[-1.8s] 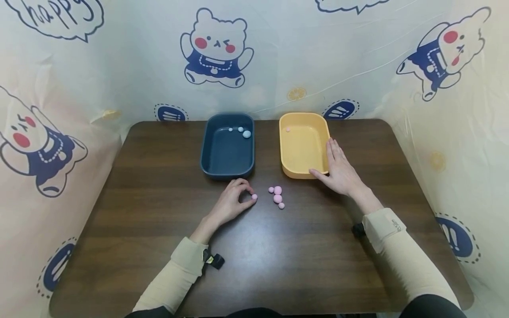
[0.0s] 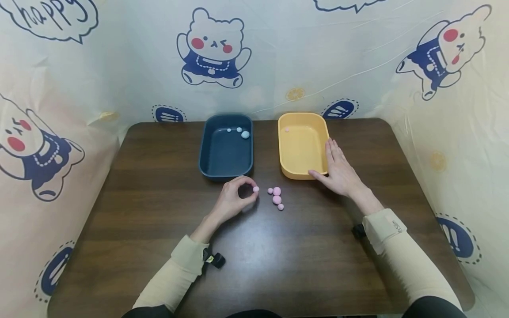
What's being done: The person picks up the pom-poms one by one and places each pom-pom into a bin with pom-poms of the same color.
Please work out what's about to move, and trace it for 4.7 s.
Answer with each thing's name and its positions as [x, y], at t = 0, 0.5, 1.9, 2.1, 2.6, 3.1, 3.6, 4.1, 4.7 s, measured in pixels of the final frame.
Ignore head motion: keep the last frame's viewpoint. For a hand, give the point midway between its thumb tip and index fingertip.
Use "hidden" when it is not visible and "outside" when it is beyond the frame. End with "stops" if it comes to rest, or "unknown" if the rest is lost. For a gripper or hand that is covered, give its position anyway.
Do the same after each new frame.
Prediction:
small pink pom-pom: [256, 189] [261, 187] [277, 160] [278, 157] [285, 151] [290, 141] [292, 137] [302, 137] [301, 139]
left hand: [250, 191] [255, 189] [271, 162] [273, 158] [279, 151] [285, 142] [286, 137] [296, 138] [296, 140]

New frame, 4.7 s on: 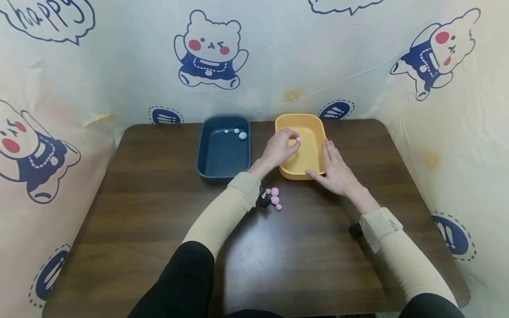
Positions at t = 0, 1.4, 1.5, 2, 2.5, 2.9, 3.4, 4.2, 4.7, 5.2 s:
small pink pom-pom: [298, 140] hidden hidden hidden [282, 156] stops
left hand: [293, 140] [290, 144] [290, 144] [282, 147] [277, 159] [269, 172] [263, 183] [261, 192] stops

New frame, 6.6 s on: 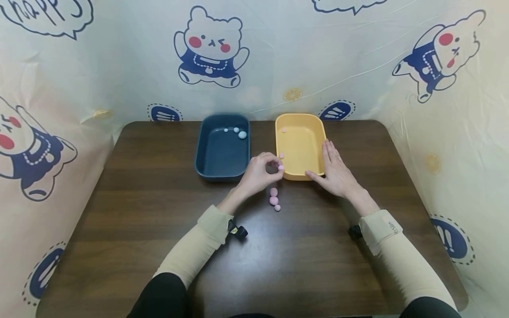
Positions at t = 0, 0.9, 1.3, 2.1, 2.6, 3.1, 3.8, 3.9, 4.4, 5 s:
small pink pom-pom: [281, 168] [298, 149] [300, 146] [292, 151] [287, 154] stops
left hand: [275, 169] [292, 150] [294, 146] [291, 145] [282, 151] [274, 168] [261, 185] [260, 188] [261, 196] [266, 201]

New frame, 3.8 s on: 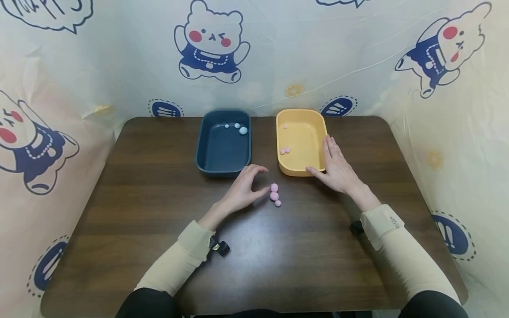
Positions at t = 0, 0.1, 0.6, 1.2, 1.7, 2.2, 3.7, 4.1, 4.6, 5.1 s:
large pink pom-pom: [274, 196] [274, 196] [274, 196] [274, 196] [278, 197] [275, 197] [277, 181] [279, 174] [283, 166] [288, 161]
left hand: [261, 181] [260, 183] [262, 192] [267, 197] [272, 199] [269, 198] [271, 183] [272, 176] [277, 168] [281, 162]

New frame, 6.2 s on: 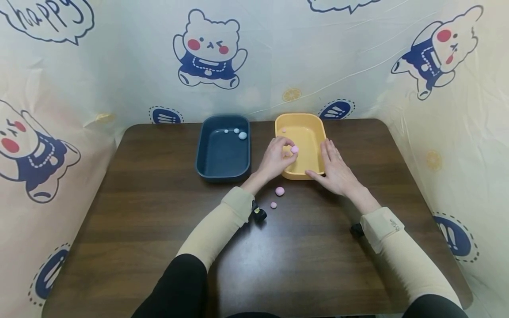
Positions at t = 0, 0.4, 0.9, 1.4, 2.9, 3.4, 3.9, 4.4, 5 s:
left hand: [288, 150] [291, 150] [292, 152] [291, 150] [270, 177] [265, 188] [265, 197] [266, 203] [267, 203]

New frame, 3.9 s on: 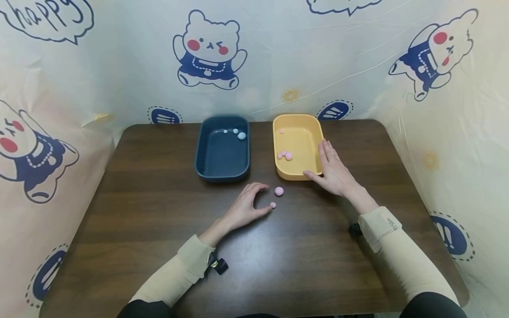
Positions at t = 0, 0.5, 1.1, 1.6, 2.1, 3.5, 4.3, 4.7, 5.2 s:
small pink pom-pom: [273, 205] [273, 205] [273, 203] [273, 203] [273, 203] [271, 189] [277, 175] [280, 169] [285, 161]
left hand: [264, 197] [265, 203] [266, 203] [267, 203] [266, 204] [264, 190] [270, 176] [273, 170] [278, 162]

